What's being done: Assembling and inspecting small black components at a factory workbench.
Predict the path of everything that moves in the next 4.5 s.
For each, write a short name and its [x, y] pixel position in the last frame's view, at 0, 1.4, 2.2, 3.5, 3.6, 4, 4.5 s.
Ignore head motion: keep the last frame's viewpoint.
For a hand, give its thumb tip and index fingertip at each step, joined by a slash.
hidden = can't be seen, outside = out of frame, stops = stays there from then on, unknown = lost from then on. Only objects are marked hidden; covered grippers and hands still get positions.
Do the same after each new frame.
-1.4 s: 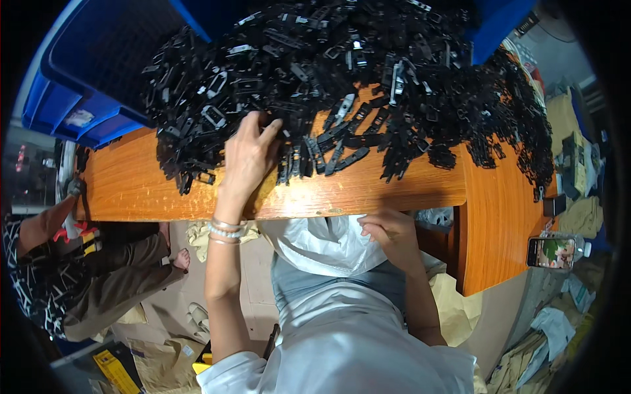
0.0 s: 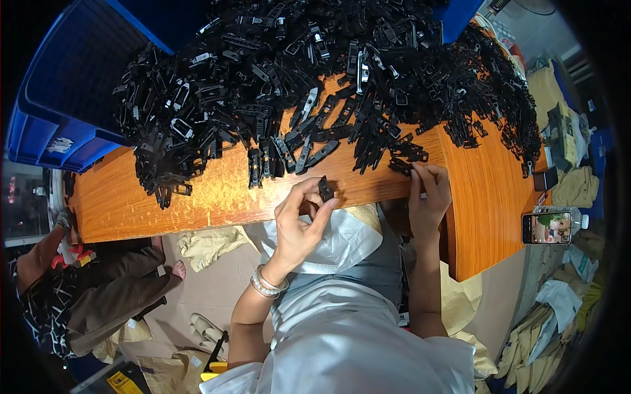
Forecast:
black oval plastic frame: [325, 189] [341, 204] [350, 199] [363, 191] [363, 191] [364, 193] hidden
small black buckle insert: [400, 166] [354, 206] hidden hidden hidden hidden hidden
long black curved clip body: [322, 155] [322, 155] [322, 155] [339, 189] [339, 190] [345, 193] [346, 189]
left hand: [333, 201]/[319, 180] [324, 196]/[349, 197] [351, 211]/[349, 187] [329, 186]/[341, 180] [329, 185]/[341, 179] [330, 186]/[344, 181] [344, 196]/[350, 182]
right hand: [415, 174]/[416, 164] [368, 193]/[365, 190] [360, 204]/[360, 194] [377, 191]/[371, 190] [378, 190]/[370, 190] [383, 191]/[374, 193] [371, 201]/[367, 196]

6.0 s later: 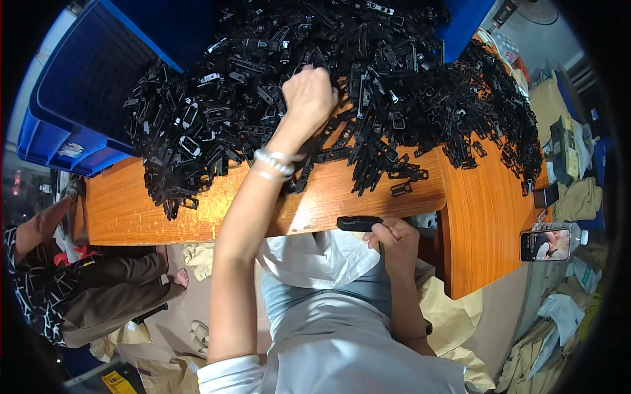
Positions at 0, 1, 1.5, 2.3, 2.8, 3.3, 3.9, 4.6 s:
long black curved clip body: [359, 224] [337, 225] [331, 233] hidden hidden hidden hidden hidden
black clip lever strip: hidden [336, 209] [331, 227] hidden hidden hidden hidden hidden
black oval plastic frame: hidden hidden hidden hidden [220, 167] [306, 205] [333, 224] [366, 207]
small black buckle insert: [400, 189] [400, 189] [400, 189] [400, 189] [400, 189] [391, 195] [338, 224] hidden
long black curved clip body: [303, 176] [303, 176] [303, 176] [303, 176] [303, 176] [303, 176] [303, 176] [314, 185]
left hand: [327, 89]/[317, 85] [335, 235]/[331, 204] [333, 247]/[329, 217] [244, 179]/[242, 172] [215, 177]/[218, 173] [309, 217]/[304, 198] [337, 236]/[338, 212] [308, 195]/[299, 193]
right hand: [371, 227]/[371, 225] [348, 233]/[354, 220] [348, 237]/[344, 212] [349, 237]/[342, 232] [374, 222]/[368, 217] [400, 203]/[400, 195] [350, 234]/[343, 225] [384, 208]/[372, 209]

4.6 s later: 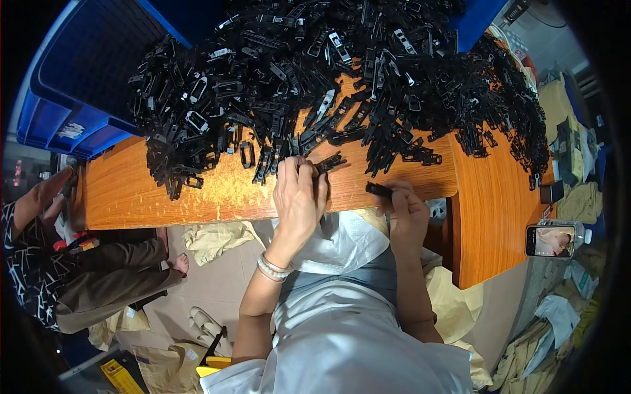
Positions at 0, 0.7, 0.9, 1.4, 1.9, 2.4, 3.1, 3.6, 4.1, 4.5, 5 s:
black oval plastic frame: [379, 190] [349, 195] [350, 193] [349, 189] hidden hidden hidden hidden hidden hidden hidden
long black curved clip body: [326, 164] [342, 180] [343, 184] [348, 183] [346, 195] [378, 180] [365, 190] [356, 204] [339, 219] hidden hidden
black clip lever strip: hidden hidden hidden hidden hidden hidden [363, 174] [356, 189] hidden hidden hidden
black oval plastic frame: [247, 155] [247, 155] [247, 155] [247, 155] [247, 155] [247, 155] [247, 155] [247, 155] [247, 155] [241, 154] [307, 178]
left hand: [319, 175]/[310, 173] [324, 173]/[328, 180] [326, 175]/[330, 183] [334, 176]/[338, 189] [360, 195]/[359, 205] [374, 84]/[361, 87] [359, 201]/[358, 172] [350, 212]/[354, 184] [318, 204]/[316, 190] [241, 162]/[235, 162] [311, 190]/[303, 166]
right hand: [397, 191]/[384, 192] [363, 192]/[360, 197] [365, 191]/[362, 195] [365, 188]/[363, 194] [369, 198]/[363, 190] [399, 184]/[392, 179] [380, 195]/[383, 188] [376, 208]/[375, 185] [357, 223]/[349, 206] [393, 194]/[392, 185] [433, 183]/[443, 172]

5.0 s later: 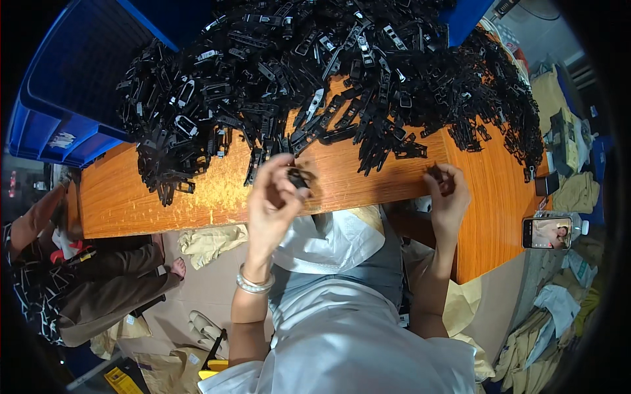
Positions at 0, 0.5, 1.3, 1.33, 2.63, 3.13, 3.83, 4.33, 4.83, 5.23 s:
black oval plastic frame: [299, 179] [351, 202] [397, 177] [394, 178] hidden hidden hidden hidden hidden hidden
small black buckle insert: [435, 173] [361, 201] hidden hidden hidden hidden hidden hidden hidden hidden
long black curved clip body: [338, 135] [338, 135] [337, 140] [336, 146] [355, 181] [375, 185] [354, 196] [342, 205] hidden hidden
black clip lever strip: hidden hidden hidden hidden hidden hidden [354, 181] [343, 198] hidden hidden
left hand: [304, 191]/[294, 167] [349, 213]/[347, 181] [327, 148]/[322, 135] [330, 155]/[323, 143] [364, 186]/[365, 193] [334, 73]/[321, 61] [349, 208]/[349, 186] [342, 222]/[345, 199] [248, 141]/[245, 139] [254, 161]/[246, 161]
right hand: [427, 179]/[437, 168] [375, 209]/[366, 199] [406, 187]/[399, 185] [403, 187]/[397, 184] [373, 190]/[374, 175] [396, 187]/[387, 177] [369, 203]/[374, 179] [360, 212]/[359, 190] [337, 226]/[329, 218] [338, 225]/[330, 221]

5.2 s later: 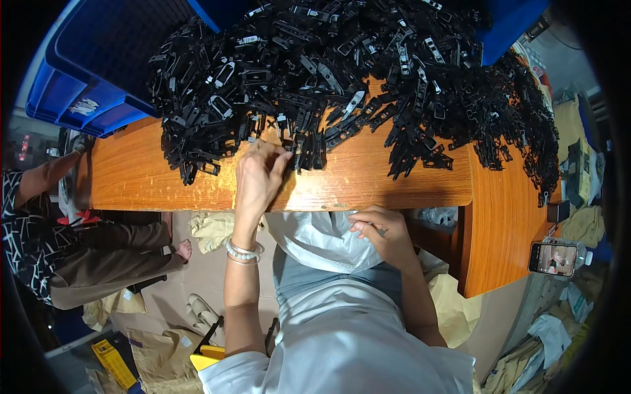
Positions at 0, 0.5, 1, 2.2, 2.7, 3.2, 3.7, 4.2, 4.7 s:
black oval plastic frame: hidden hidden [260, 137] [436, 197] [449, 180] [442, 180] [441, 181] [424, 189] [443, 182]
small black buckle insert: hidden hidden [443, 162] [444, 163] [447, 163] [443, 171] [438, 179] [432, 188] hidden
left hand: [284, 151]/[276, 151] [255, 137]/[247, 132] [259, 152]/[252, 145] [434, 204]/[445, 172] [445, 194]/[446, 171] [443, 188]/[446, 170] [435, 193]/[438, 170] [422, 201]/[428, 180] [431, 146]/[423, 140]
right hand: [360, 225]/[352, 220] [360, 227]/[352, 223] [449, 170]/[452, 162] [453, 165]/[454, 164] [458, 160]/[456, 160] [452, 165]/[452, 159] [464, 171]/[464, 165] [440, 200]/[439, 191] [452, 196]/[449, 187]

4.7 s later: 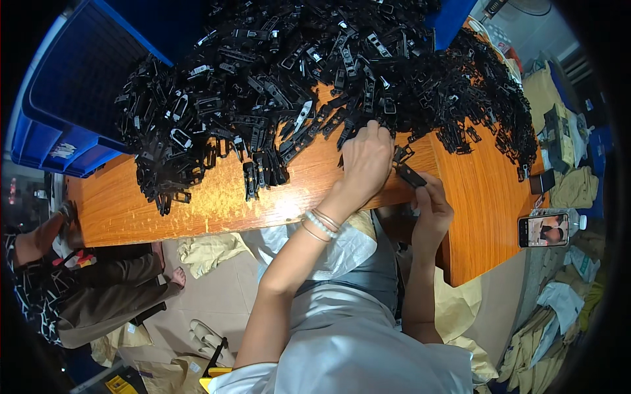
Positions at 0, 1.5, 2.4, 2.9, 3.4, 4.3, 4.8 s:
long black curved clip body: hidden [390, 166] [382, 172] [361, 188] [345, 199] hidden hidden
black clip lever strip: hidden hidden [338, 141] [354, 175] [344, 192] hidden hidden
black oval plastic frame: hidden hidden hidden hidden hidden [220, 162] [222, 174]
left hand: [393, 142]/[384, 137] [379, 133]/[374, 140] [339, 141]/[345, 127] [354, 201]/[355, 166] [345, 214]/[347, 188] [222, 171]/[217, 171] [224, 171]/[214, 163]
right hand: [421, 189]/[417, 180] [408, 176]/[402, 166] [398, 177]/[392, 166] [377, 195]/[379, 175] [366, 200]/[363, 179] [417, 164]/[418, 159] [401, 162]/[407, 160]

